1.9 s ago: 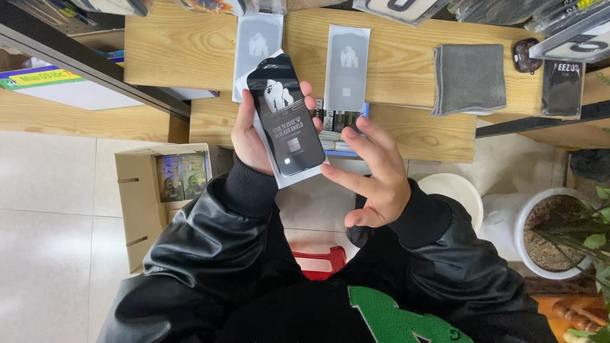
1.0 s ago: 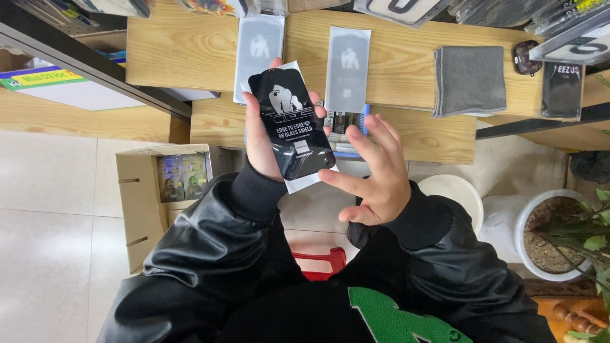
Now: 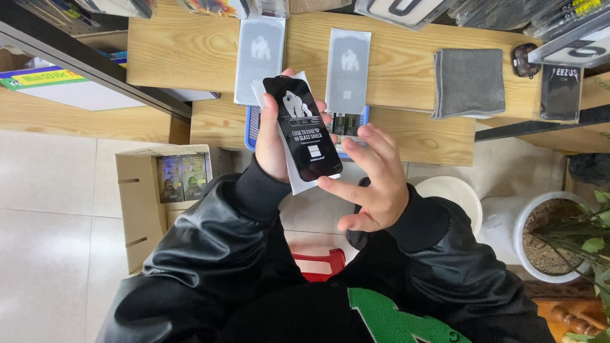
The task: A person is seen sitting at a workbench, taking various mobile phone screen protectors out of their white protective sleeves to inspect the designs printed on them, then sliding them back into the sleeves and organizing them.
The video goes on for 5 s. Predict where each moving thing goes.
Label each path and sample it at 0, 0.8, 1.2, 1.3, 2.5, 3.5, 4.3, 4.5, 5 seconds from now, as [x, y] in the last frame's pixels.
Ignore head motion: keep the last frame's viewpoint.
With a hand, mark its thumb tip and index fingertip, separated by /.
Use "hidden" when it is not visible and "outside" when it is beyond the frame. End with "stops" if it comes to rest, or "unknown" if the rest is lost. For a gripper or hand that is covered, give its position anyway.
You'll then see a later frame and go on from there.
black glass screen protector: [303, 129] [326, 143] [346, 163] [345, 163] [380, 150] [389, 148] stops
white translucent protective sleeve: [295, 134] [305, 143] [331, 152] [331, 151] [318, 137] [314, 135] [319, 136] stops
left hand: [265, 99]/[291, 73] [321, 124]/[321, 89] [364, 180]/[355, 103] [367, 180]/[358, 108] [313, 132]/[325, 88] [313, 124]/[316, 84] [318, 123]/[324, 88] stops
right hand: [345, 230]/[320, 181] [352, 219]/[320, 174] [371, 196]/[348, 148] [372, 191]/[356, 138] [425, 127]/[358, 123] [441, 119]/[372, 115] [439, 127]/[365, 123] [437, 132]/[357, 125] [430, 128]/[362, 124]

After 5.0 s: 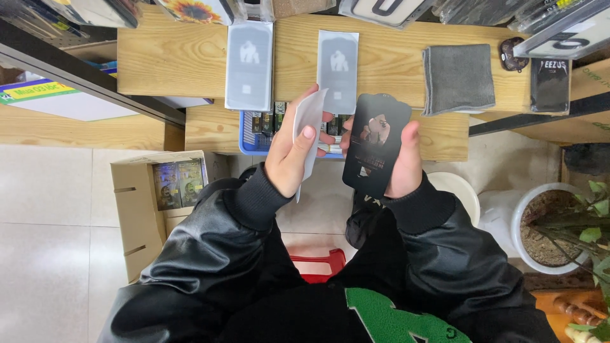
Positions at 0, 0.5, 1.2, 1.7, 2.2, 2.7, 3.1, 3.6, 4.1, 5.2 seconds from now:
black glass screen protector: [376, 146] [376, 148] [376, 148] [375, 148] [373, 145] [414, 121] [410, 119] [366, 123] [338, 158] [303, 155]
white translucent protective sleeve: [308, 138] [307, 138] [307, 139] [307, 139] [315, 138] [321, 127] [326, 132] [335, 141] [335, 163] [303, 155]
left hand: [306, 126]/[312, 90] [306, 125]/[312, 90] [305, 124]/[311, 90] [306, 123]/[311, 90] [310, 123]/[328, 105] [321, 126]/[326, 127] [319, 133]/[327, 120] [336, 143]/[340, 137] [344, 143]/[342, 142] [260, 91]/[283, 108]
right hand: [416, 125]/[350, 124] [420, 122]/[351, 122] [421, 123]/[362, 101] [421, 132]/[364, 100] [411, 141]/[364, 97] [450, 134]/[485, 84] [464, 123]/[458, 79] [388, 137]/[392, 92] [385, 134]/[354, 119] [304, 196]/[301, 206]

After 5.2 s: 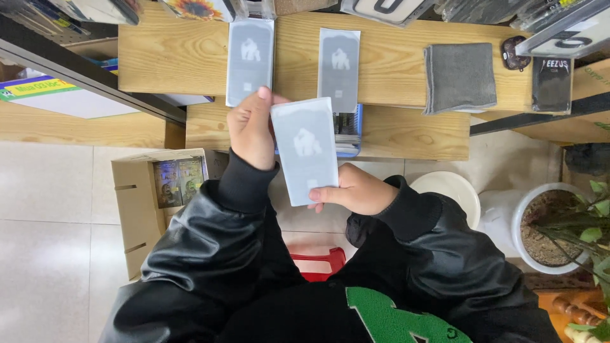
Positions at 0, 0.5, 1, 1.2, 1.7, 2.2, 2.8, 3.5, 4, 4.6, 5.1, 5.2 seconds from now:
black glass screen protector: [306, 152] [337, 158] [338, 165] [327, 178] [343, 163] [326, 123] [333, 148] [313, 120] [319, 105] [349, 81] [345, 137] [345, 142]
white translucent protective sleeve: [306, 152] [337, 158] [338, 165] [327, 177] [343, 162] [326, 123] [333, 147] [313, 119] [319, 103] [349, 80] [345, 136] [345, 141]
left hand: [263, 88]/[286, 105] [338, 130]/[334, 147] [346, 142]/[328, 157] [331, 130]/[325, 154] [351, 162]/[362, 130] [305, 111]/[349, 116] [316, 123]/[360, 128] [289, 102]/[315, 110] [316, 111]/[318, 124] [323, 136]/[320, 117] [336, 154]/[339, 153] [334, 158]/[336, 157]
right hand: [307, 193]/[303, 204] [341, 149]/[334, 167] [361, 130]/[363, 152] [345, 144]/[349, 161] [373, 124]/[366, 125] [299, 190]/[294, 180] [323, 165]/[332, 108] [330, 145]/[330, 146] [331, 149]/[325, 167] [357, 127]/[347, 140] [366, 117]/[353, 129] [384, 109]/[372, 120]

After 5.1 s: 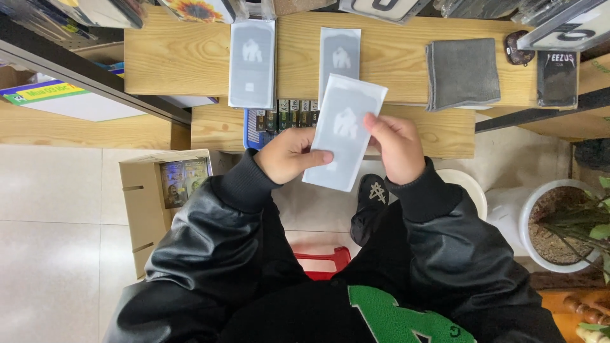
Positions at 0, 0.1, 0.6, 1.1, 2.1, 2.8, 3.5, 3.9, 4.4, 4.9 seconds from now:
black glass screen protector: [343, 134] [343, 139] [247, 71] [253, 64] stops
white translucent protective sleeve: [343, 133] [343, 138] [247, 70] [253, 64] stops
black glass screen protector: [340, 63] [340, 63] [340, 63] [340, 63] [340, 63] [340, 63] [339, 72] [319, 98] [292, 149] [297, 153]
white translucent protective sleeve: [340, 63] [340, 63] [340, 63] [340, 63] [340, 63] [340, 63] [339, 72] [319, 98] [292, 149] [296, 157]
left hand: [335, 151]/[338, 150] [333, 156]/[336, 154] [237, 80]/[234, 68] [236, 77]/[222, 51] [274, 82]/[245, 53] [391, 283]/[412, 250] [328, 128]/[341, 147] [290, 106]/[291, 96] [278, 103]/[337, 105] [301, 122]/[353, 127]
right hand: [364, 114]/[352, 126] [383, 106]/[371, 117] [371, 114]/[362, 127] [361, 125]/[352, 135] [340, 139]/[338, 146] [342, 99]/[354, 114] [352, 98]/[365, 107] [348, 123]/[356, 139] [338, 224]/[314, 211] [314, 189]/[320, 201]

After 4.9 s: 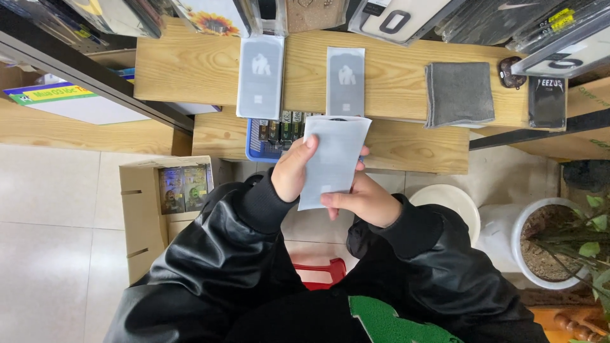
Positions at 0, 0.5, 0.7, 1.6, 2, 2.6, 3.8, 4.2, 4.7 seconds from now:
black glass screen protector: [333, 159] [332, 154] [332, 153] [354, 157] [377, 171] [430, 137] [344, 188] [337, 177] [336, 179]
white translucent protective sleeve: [332, 163] [330, 166] [330, 168] [346, 188] [363, 206] [369, 227] [341, 190] [335, 180] [335, 179]
left hand: [314, 133]/[361, 140] [313, 133]/[361, 143] [313, 134]/[361, 140] [337, 158]/[363, 169] [357, 177]/[384, 187] [361, 199]/[401, 215] [323, 143]/[373, 169] [309, 139]/[361, 150] [315, 143]/[351, 139]
right hand: [319, 199]/[325, 210] [322, 197]/[323, 200] [321, 204]/[321, 211] [404, 151]/[358, 131] [416, 164]/[373, 124] [492, 110]/[458, 84] [387, 144]/[359, 122] [369, 172]/[359, 120] [354, 187]/[339, 136]

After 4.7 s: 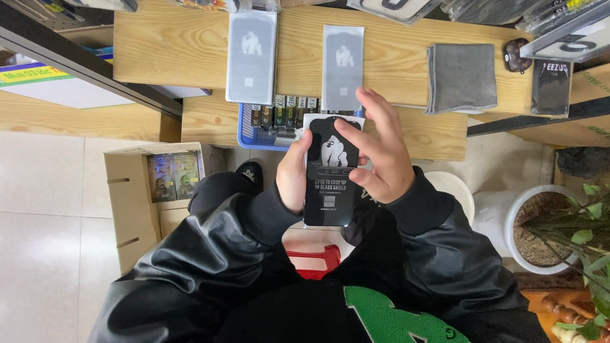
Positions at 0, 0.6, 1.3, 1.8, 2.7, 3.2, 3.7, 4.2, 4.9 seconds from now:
black glass screen protector: [333, 171] [316, 157] [322, 160] [324, 163] [309, 149] [327, 171] [328, 172] [315, 151] [331, 172]
white translucent protective sleeve: [332, 171] [314, 157] [320, 158] [321, 161] [308, 149] [324, 168] [325, 169] [312, 151] [327, 171]
left hand: [310, 131]/[348, 127] [287, 111]/[333, 109] [300, 119]/[340, 118] [298, 115]/[338, 117] [281, 109]/[329, 114] [311, 125]/[353, 142] [311, 129]/[358, 148] [280, 113]/[335, 105] [310, 127]/[351, 122]
right hand: [352, 179]/[336, 124] [328, 221]/[305, 168] [345, 178]/[339, 121] [326, 202]/[312, 146] [316, 245]/[285, 204] [352, 190]/[322, 146] [366, 177]/[349, 120] [316, 248]/[283, 208] [337, 210]/[311, 162]

